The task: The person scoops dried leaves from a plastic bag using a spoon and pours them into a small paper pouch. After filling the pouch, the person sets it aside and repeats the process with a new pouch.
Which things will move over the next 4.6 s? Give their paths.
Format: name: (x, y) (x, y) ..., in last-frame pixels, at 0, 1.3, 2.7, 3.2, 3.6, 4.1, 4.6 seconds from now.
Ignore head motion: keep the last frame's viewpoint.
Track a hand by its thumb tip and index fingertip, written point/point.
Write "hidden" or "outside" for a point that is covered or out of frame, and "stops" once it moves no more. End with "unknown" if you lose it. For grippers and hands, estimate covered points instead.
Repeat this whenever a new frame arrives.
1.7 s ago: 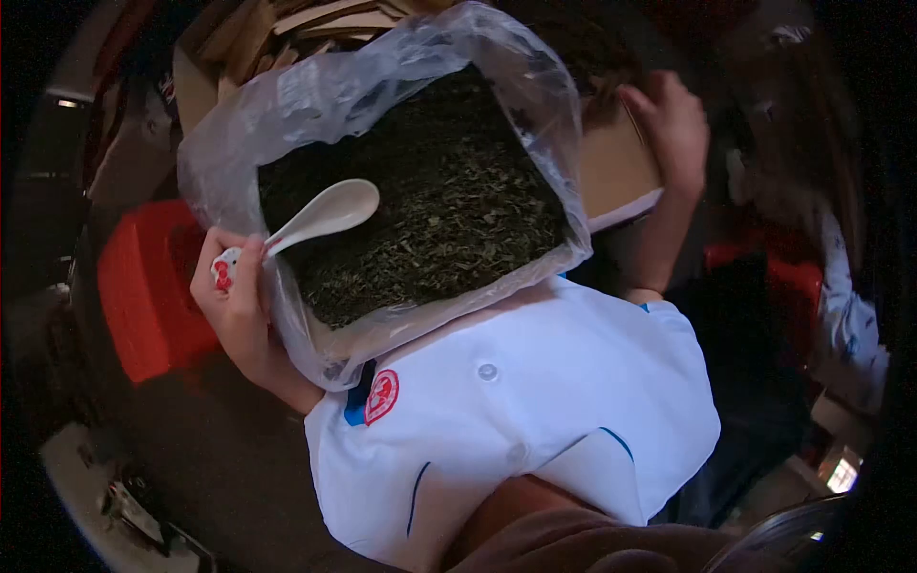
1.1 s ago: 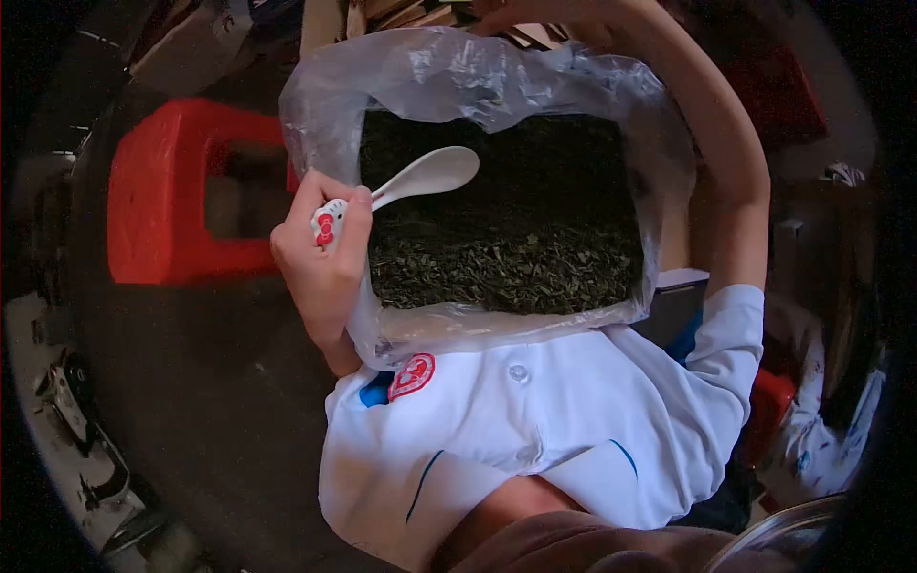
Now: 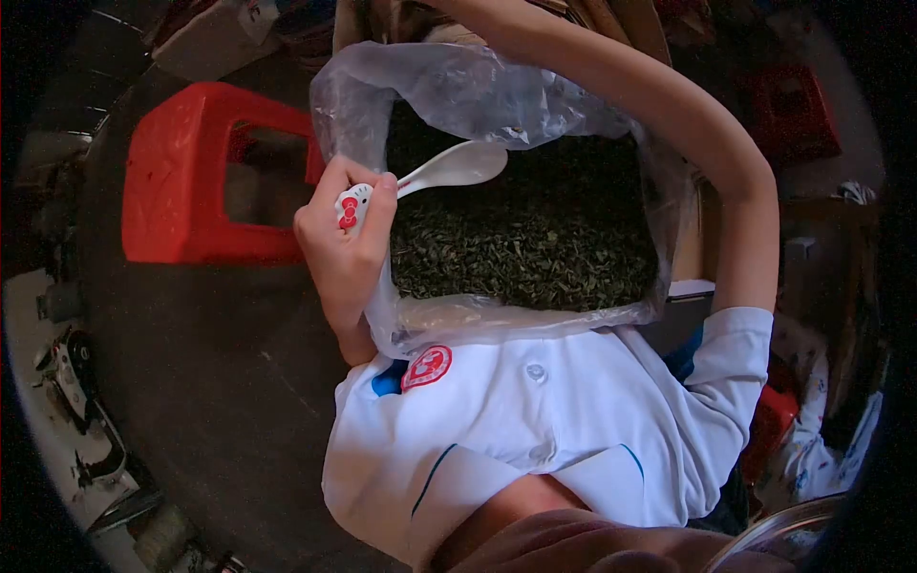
white Hello Kitty spoon: (423, 178) (529, 159) (396, 207) (415, 214) (421, 221) stops
brown paper pouch: hidden (752, 231) (521, 210) (518, 225) (511, 228) (495, 227) (488, 225)
left hand: (384, 176)/(375, 194) (527, 143)/(518, 163) (368, 192)/(361, 219) (396, 192)/(386, 209) (402, 187)/(393, 208) (404, 177)/(390, 202) (403, 170)/(388, 193)
right hand: outside (759, 237)/(792, 210) (523, 234)/(511, 178) (516, 249)/(509, 193) (513, 249)/(505, 194) (495, 254)/(486, 196) (492, 253)/(486, 195)

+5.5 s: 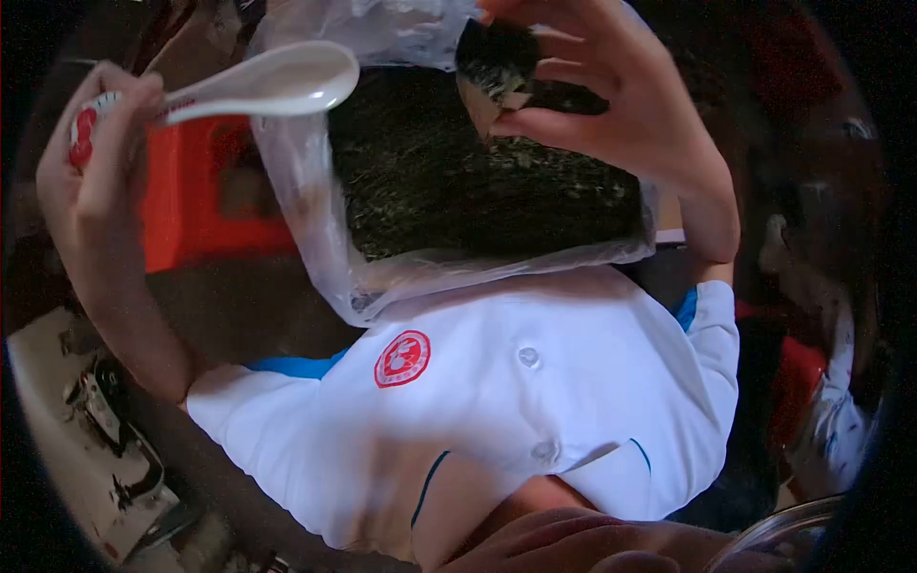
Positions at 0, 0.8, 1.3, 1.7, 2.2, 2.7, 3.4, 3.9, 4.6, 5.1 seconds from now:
white Hello Kitty spoon: (215, 96) (212, 43) (233, 3) (233, 18) (233, 27) (221, 50) (226, 69) (262, 55) (242, 50) (221, 53)
brown paper pouch: (494, 77) (729, 108) (722, 101) (712, 97) (710, 105) hidden hidden hidden hidden hidden
left hand: (136, 91)/(139, 115) (142, 31)/(140, 60) outside/(156, 14) outside/(158, 31) (162, 11)/(154, 41) (155, 41)/(150, 67) (159, 67)/(156, 97) (190, 47)/(181, 83) (160, 52)/(159, 88) (141, 61)/(143, 89)
right hand: (515, 106)/outside (729, 102)/(755, 97) (720, 97)/(743, 93) (709, 98)/(732, 87) (716, 114)/(737, 99) (755, 51)/(763, 62) unknown

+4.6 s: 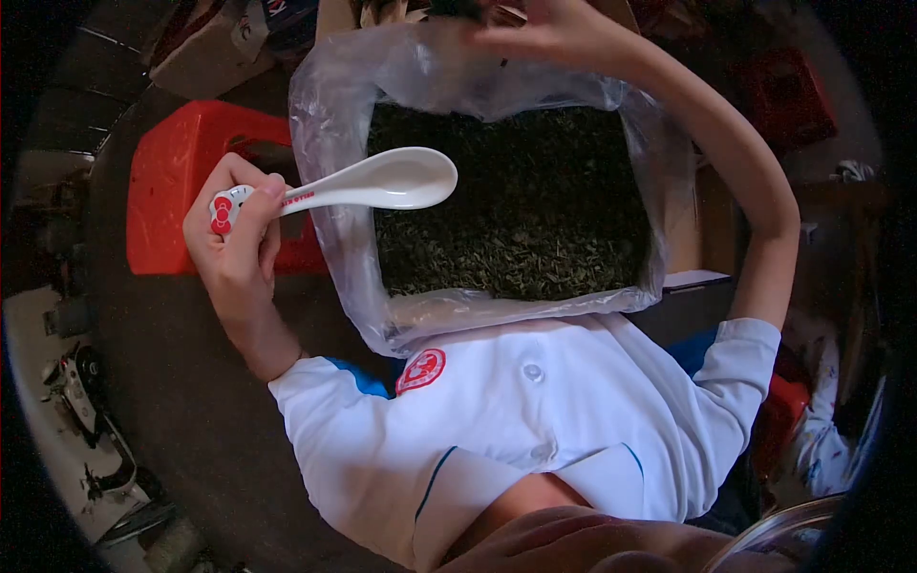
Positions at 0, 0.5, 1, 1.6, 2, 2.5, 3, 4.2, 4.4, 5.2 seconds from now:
white Hello Kitty spoon: (332, 191) (315, 185) (317, 173) (384, 150) (386, 159) (386, 154) (451, 132) (377, 144) (377, 143) (444, 109)
brown paper pouch: (476, 11) (513, 35) (557, 23) (539, 25) (549, 56) (582, 87) (682, 150) (556, 140) (550, 141) (529, 139)
left hand: (270, 176)/(268, 200) (250, 175)/(250, 194) (255, 158)/(255, 180) (336, 122)/(325, 146) (348, 132)/(335, 156) (359, 133)/(342, 151) (450, 106)/(428, 109) (335, 127)/(333, 151) (333, 122)/(327, 153) (449, 22)/(434, 53)
right hand: (463, 41)/(461, 0) (537, 82)/(468, 24) (559, 23)/outside (587, 18)/(556, 1) (555, 34)/(521, 8) (583, 124)/(571, 15) (649, 185)/(684, 100) (564, 173)/(550, 109) (547, 171)/(531, 107) (533, 173)/(528, 98)

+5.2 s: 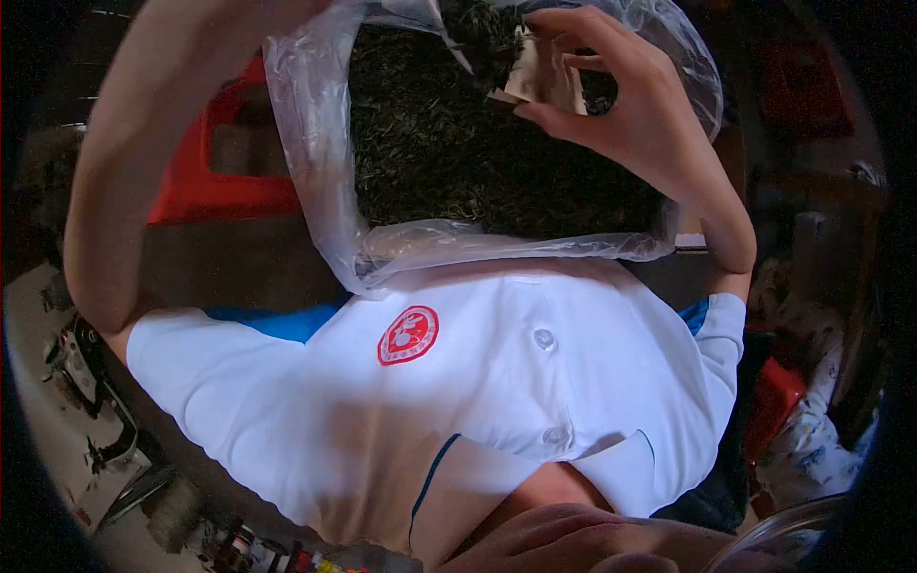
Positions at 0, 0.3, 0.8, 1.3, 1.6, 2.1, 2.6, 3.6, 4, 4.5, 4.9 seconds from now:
white Hello Kitty spoon: (437, 20) (467, 6) outside outside outside outside outside (225, 57) (213, 76) (363, 125) (390, 127)
brown paper pouch: (543, 72) (545, 49) (549, 34) (559, 22) (579, 0) (631, 41) (795, 160) (713, 143) hidden hidden hidden
right hand: (546, 110)/(543, 25) (550, 90)/outside (558, 74)/outside (559, 64)/outside (573, 54)/outside (638, 106)/outside (806, 151)/(822, 144) (712, 147)/(729, 135) (748, 150)/(765, 146) outside outside

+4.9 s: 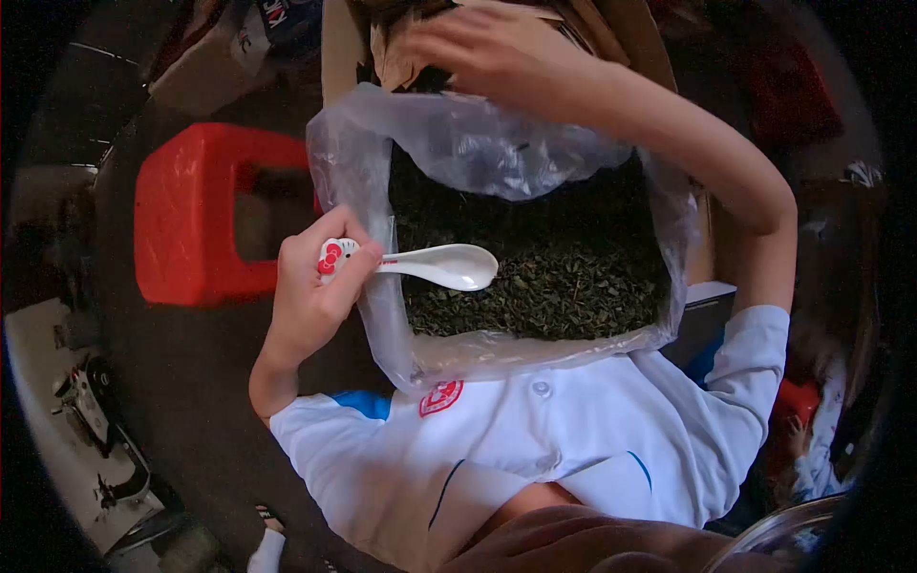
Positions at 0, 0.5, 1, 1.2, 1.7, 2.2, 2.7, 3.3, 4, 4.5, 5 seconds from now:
white Hello Kitty spoon: (408, 262) (402, 257) (403, 261) (403, 257) (382, 211) (539, 138) (521, 186) (391, 198) (419, 183) (439, 184) (442, 199)
brown paper pouch: hidden hidden (370, 36) (369, 28) (627, 105) (727, 256) (710, 211) (537, 189) (527, 192) stops
left hand: (376, 249)/(360, 265) (368, 241)/(354, 257) (370, 244)/(357, 259) (371, 242)/(358, 256) (346, 197)/(335, 215) (535, 147)/(517, 132) (512, 162)/(502, 182) (348, 188)/(345, 206) (387, 159)/(380, 174) (402, 124)/(391, 150) (411, 133)/(399, 162)
right hand: (458, 74)/(413, 46) (407, 5)/outside (384, 40)/outside (375, 20)/outside (592, 109)/(630, 24) (697, 292)/(761, 228) (678, 243)/(736, 171) (557, 221)/(547, 161) (539, 223)/(541, 170) (535, 222)/(538, 165) (525, 218)/(530, 167)

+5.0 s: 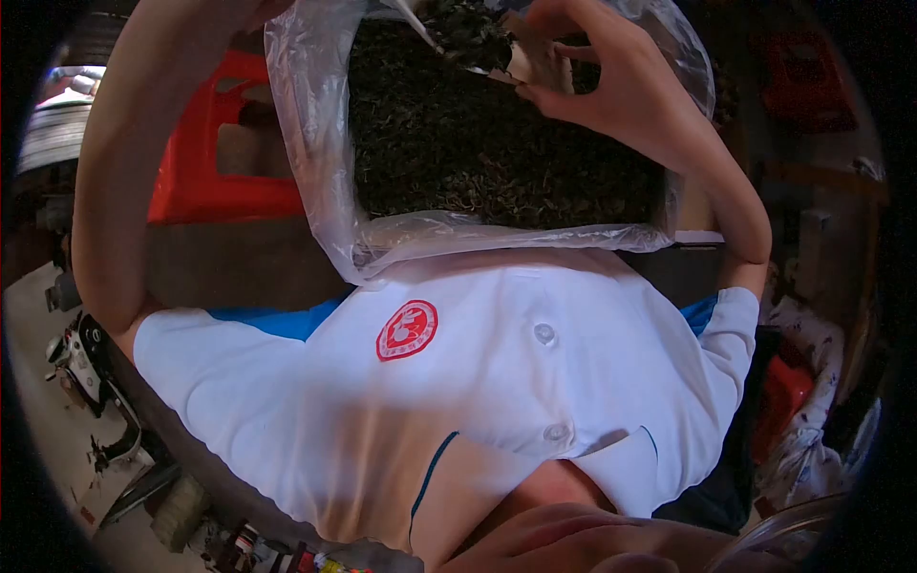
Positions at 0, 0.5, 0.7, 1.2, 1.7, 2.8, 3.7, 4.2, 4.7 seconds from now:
white Hello Kitty spoon: (415, 14) outside outside outside outside (332, 26) (268, 21) (222, 23) (180, 85)
brown paper pouch: (534, 57) (537, 38) (524, 37) (521, 32) (532, 24) (531, 41) (512, 14) (697, 43) (773, 171)
left hand: outside outside outside outside outside (248, 2)/(257, 29) unknown
right hand: (534, 86)/(540, 26) (540, 71)/(545, 4) (531, 69)/outside (525, 69)/(538, 2) (548, 67)/outside (551, 85)/(534, 6) (529, 59)/outside (704, 75)/outside (777, 153)/(800, 155)

